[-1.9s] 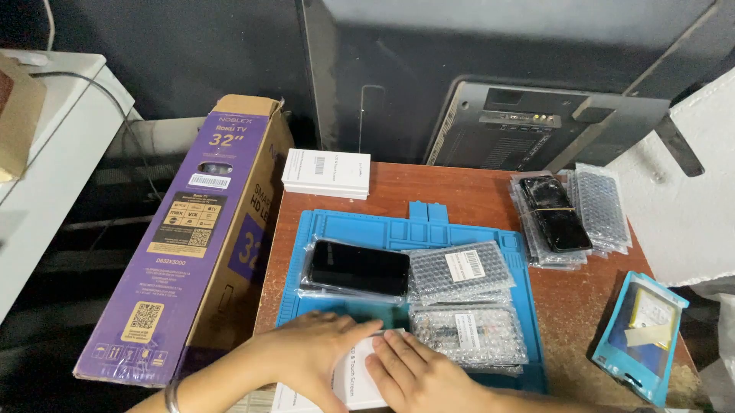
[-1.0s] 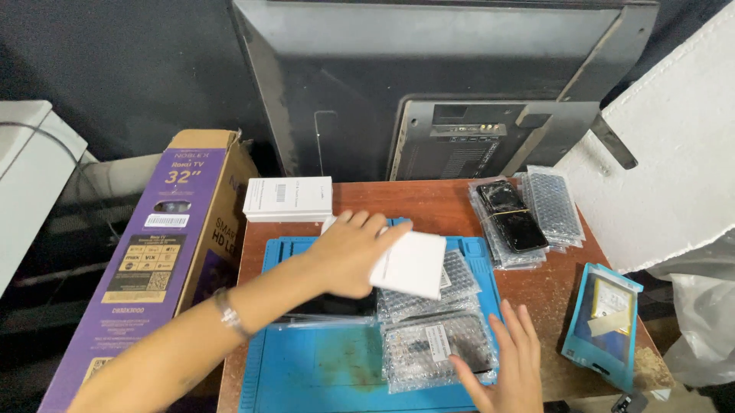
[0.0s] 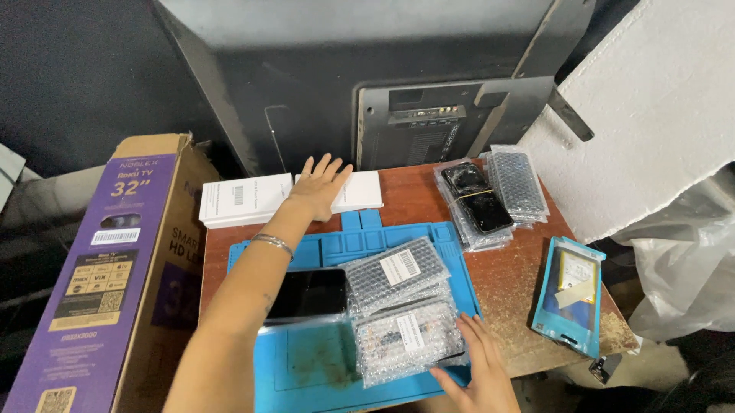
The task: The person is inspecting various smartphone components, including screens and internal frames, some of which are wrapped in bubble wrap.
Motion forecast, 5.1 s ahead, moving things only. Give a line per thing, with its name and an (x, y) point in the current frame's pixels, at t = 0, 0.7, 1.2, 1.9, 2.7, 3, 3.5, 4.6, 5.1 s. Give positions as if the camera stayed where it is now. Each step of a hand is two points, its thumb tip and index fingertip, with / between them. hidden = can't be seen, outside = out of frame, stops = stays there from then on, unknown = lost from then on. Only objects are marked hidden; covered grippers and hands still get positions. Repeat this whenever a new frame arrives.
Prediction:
stack of black screens in clear sleeves: (301, 296) (295, 293) (293, 295) (293, 307) (264, 281) (286, 291) (289, 297) (245, 249) (245, 249)
left hand: (319, 213)/(349, 167) (288, 335)/(312, 262) (293, 335)/(311, 266) (298, 349)/(309, 275) (269, 316)/(279, 241) (297, 330)/(297, 258) (303, 330)/(305, 263) (354, 303)/(332, 286) (382, 282)/(348, 271)
right hand: (435, 370)/(458, 321) (429, 369)/(449, 321) (430, 369)/(450, 322) (430, 380)/(475, 304) (435, 375)/(470, 308) (432, 369)/(468, 306) (431, 371)/(470, 306) (446, 255)/(459, 256) (422, 265)/(446, 258)

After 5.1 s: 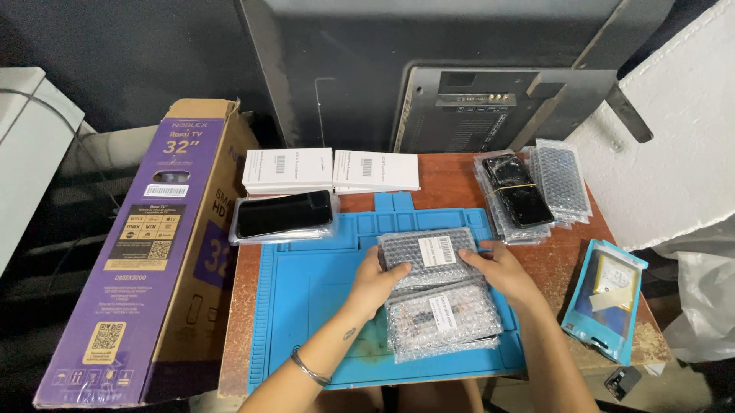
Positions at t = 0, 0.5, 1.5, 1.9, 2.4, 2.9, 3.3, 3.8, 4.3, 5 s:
stack of grey bubble wrap pouches: (428, 255) (406, 218) (396, 213) stops
stack of bubble-wrapped screens: (443, 322) (443, 322) (437, 322) (401, 320) (395, 327) (312, 287) stops
bubble wrap pouch with barcode label: (442, 314) (442, 314) (439, 316) (402, 317) (397, 326) (314, 282) (319, 278) stops
rubber-banded stack of broken screens: (516, 192) (516, 192) (516, 192) (516, 192) (516, 192) (516, 192) (511, 190) (531, 185) (531, 170) (532, 177)
blue battery package: (606, 298) (606, 298) (606, 298) (606, 298) (606, 298) (606, 298) (606, 298) (606, 298) (606, 298) (599, 265)
left hand: (419, 261)/(382, 248) (380, 221)/(350, 207) (404, 320)/(383, 294) (375, 318)/(350, 296) (368, 326)/(352, 296) (286, 273)/(268, 257) (283, 290)/(256, 265) (289, 297)/(264, 273) stops
right hand: (457, 251)/(481, 248) (445, 214)/(463, 214) (462, 303)/(471, 302) (422, 302)/(432, 300) (420, 313)/(449, 293) (338, 292)/(367, 260) (485, 214)/(527, 199) (514, 211)/(552, 190) (509, 194)/(547, 175) (576, 283)/(598, 249)

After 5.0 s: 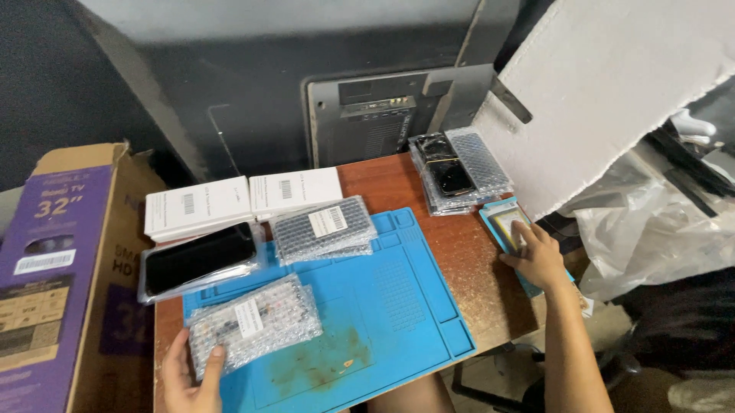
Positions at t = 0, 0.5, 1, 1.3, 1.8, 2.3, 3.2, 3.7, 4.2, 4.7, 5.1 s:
bubble wrap pouch with barcode label: (249, 320) (249, 320) (284, 326) (323, 329) (341, 341) (350, 344) (349, 341) (314, 360) stops
cracked phone screen with internal frame: hidden hidden (289, 322) (330, 323) (348, 336) (356, 340) (425, 271) (387, 350) (374, 329) (376, 328) (370, 327)
left hand: (221, 348)/(184, 332) (247, 361)/(197, 326) (248, 375)/(218, 342) (289, 368)/(276, 333) (303, 357)/(305, 341) (302, 356)/(297, 338) (328, 370)/(294, 339) (354, 395)/(352, 344) (363, 386)/(336, 347) (353, 403)/(340, 348) (355, 411)/(332, 347)
right hand: (503, 258)/(514, 224) (429, 275)/(437, 248) (329, 316)/(327, 304) (373, 314)/(382, 283) (398, 319)/(400, 308) (401, 326)/(398, 318) (468, 239)/(464, 232) (422, 297)/(407, 288) (390, 329)/(376, 299) (388, 301)/(399, 241) (377, 292)/(375, 256)

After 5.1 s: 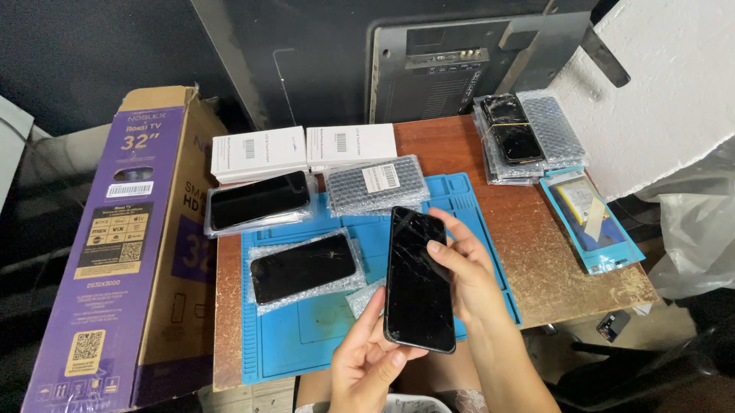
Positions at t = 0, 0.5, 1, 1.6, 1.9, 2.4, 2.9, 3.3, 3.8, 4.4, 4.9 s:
cracked phone screen with internal frame: (419, 279) (423, 282) (431, 298) (426, 300) (422, 303) (428, 309) (433, 312) (409, 306) (412, 327) stops
left hand: (401, 352)/(380, 292) (409, 354)/(391, 291) (444, 343)/(427, 303) (427, 339)/(434, 320) (418, 347)/(426, 333) (421, 363)/(429, 354) (414, 359)/(401, 293) (398, 359)/(370, 302) (400, 379)/(370, 321) (404, 386)/(375, 321) (405, 384)/(377, 323)
right hand: (430, 246)/(429, 212) (421, 260)/(408, 253) (428, 280)/(422, 272) (425, 282)/(440, 256) (429, 282)/(445, 260) (435, 278)/(457, 262) (440, 283)/(478, 242) (463, 312)/(465, 269) (449, 339)/(467, 287) stops

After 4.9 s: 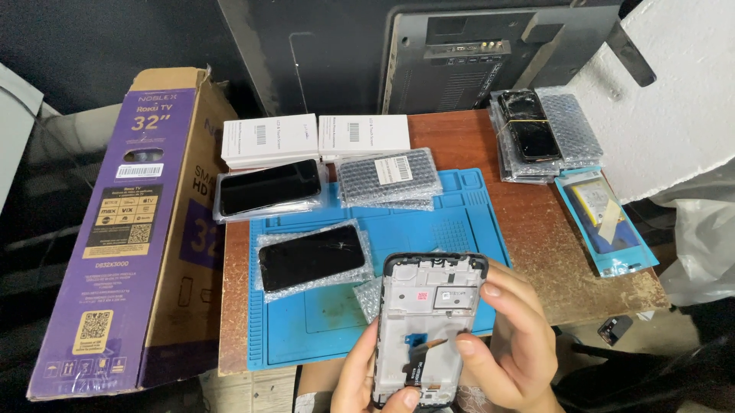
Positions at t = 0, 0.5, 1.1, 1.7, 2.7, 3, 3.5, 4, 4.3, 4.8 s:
cracked phone screen with internal frame: (427, 330) (426, 326) (425, 327) (424, 325) (418, 315) (402, 301) (380, 274) stops
left hand: (415, 384)/(386, 320) (414, 378)/(382, 335) (406, 378)/(383, 344) (402, 373)/(380, 346) (411, 370)/(378, 305) (407, 310)/(394, 272) (375, 262)/(373, 241) (369, 260)/(373, 242) (389, 296)/(378, 253) (381, 292)/(376, 262)
right hand: (469, 340)/(487, 291) (459, 317)/(452, 297) (455, 317)/(449, 303) (452, 313)/(450, 296) (455, 316)/(479, 264) (431, 288)/(435, 245) (388, 346)/(420, 271) (391, 349)/(405, 302) (395, 351)/(408, 302) (416, 322)/(411, 321)

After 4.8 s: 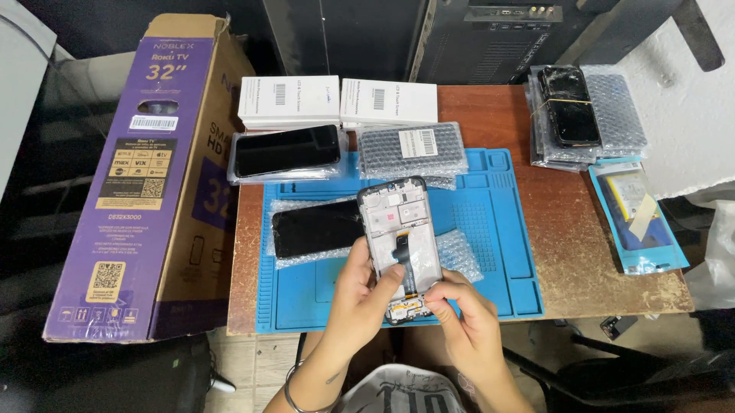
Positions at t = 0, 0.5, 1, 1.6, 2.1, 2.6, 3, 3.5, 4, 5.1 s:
left hand: (400, 267)/(397, 236) (399, 265)/(398, 237) (403, 268)/(402, 238) (400, 264)/(399, 234) (399, 260)/(395, 229) (401, 277)/(392, 229) (411, 299)/(377, 231) (410, 302)/(372, 237) (395, 258)/(377, 249) (392, 253)/(378, 244)
right hand: (433, 301)/(428, 299) (433, 302)/(429, 296) (434, 296)/(443, 285) (434, 293)/(443, 287) (437, 306)/(437, 272) (438, 307)/(441, 276) (442, 308)/(446, 280) (441, 308)/(446, 279) (426, 316)/(433, 291) (421, 322)/(428, 295)

